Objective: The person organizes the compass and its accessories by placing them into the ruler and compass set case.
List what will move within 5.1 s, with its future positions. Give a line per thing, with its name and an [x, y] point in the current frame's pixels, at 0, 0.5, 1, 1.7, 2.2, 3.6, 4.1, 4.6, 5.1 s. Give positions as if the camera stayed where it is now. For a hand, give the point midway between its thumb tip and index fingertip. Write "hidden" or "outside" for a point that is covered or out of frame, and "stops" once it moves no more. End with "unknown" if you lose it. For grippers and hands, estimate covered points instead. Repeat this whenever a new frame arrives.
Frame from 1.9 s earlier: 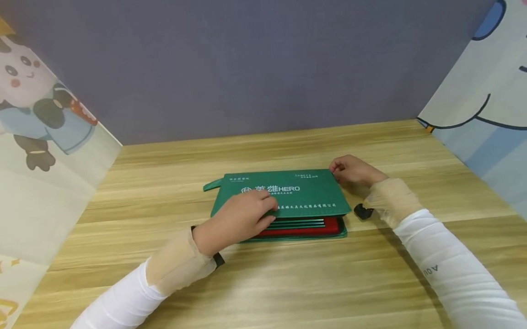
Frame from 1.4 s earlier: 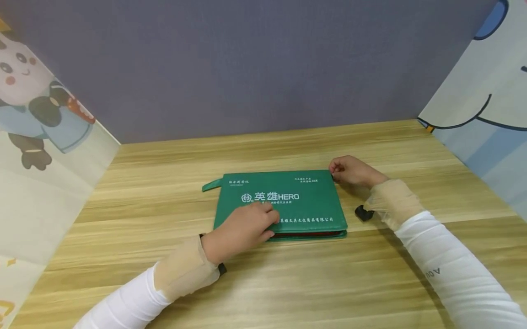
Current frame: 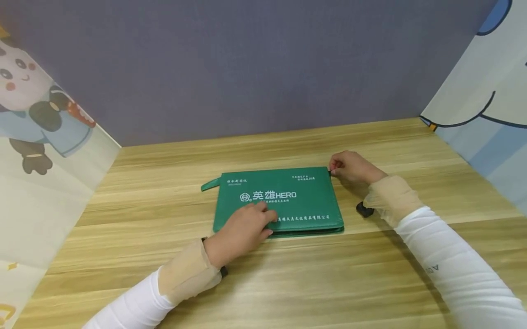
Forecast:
left hand: [277, 230] [276, 231] [275, 231] [276, 231] [276, 230] [276, 230] [275, 230] [275, 229] [261, 196]
right hand: [336, 172] [341, 176] [341, 184] [347, 200] [354, 220] [316, 241] [293, 240] stops

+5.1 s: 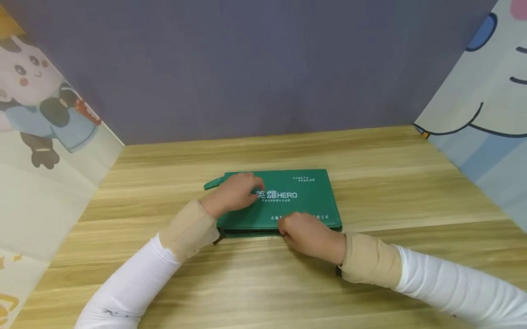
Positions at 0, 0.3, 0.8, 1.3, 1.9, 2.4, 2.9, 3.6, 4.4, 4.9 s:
green zippered compass set case: [278, 200] [277, 198] [274, 198] [269, 194] [271, 194] [273, 191] stops
left hand: [264, 195] [257, 179] [246, 185] [239, 200] [253, 208] [275, 198] stops
right hand: [291, 238] [293, 237] [302, 223] [310, 205] [309, 189] [311, 185] [315, 190] [327, 226] [322, 238] [301, 244]

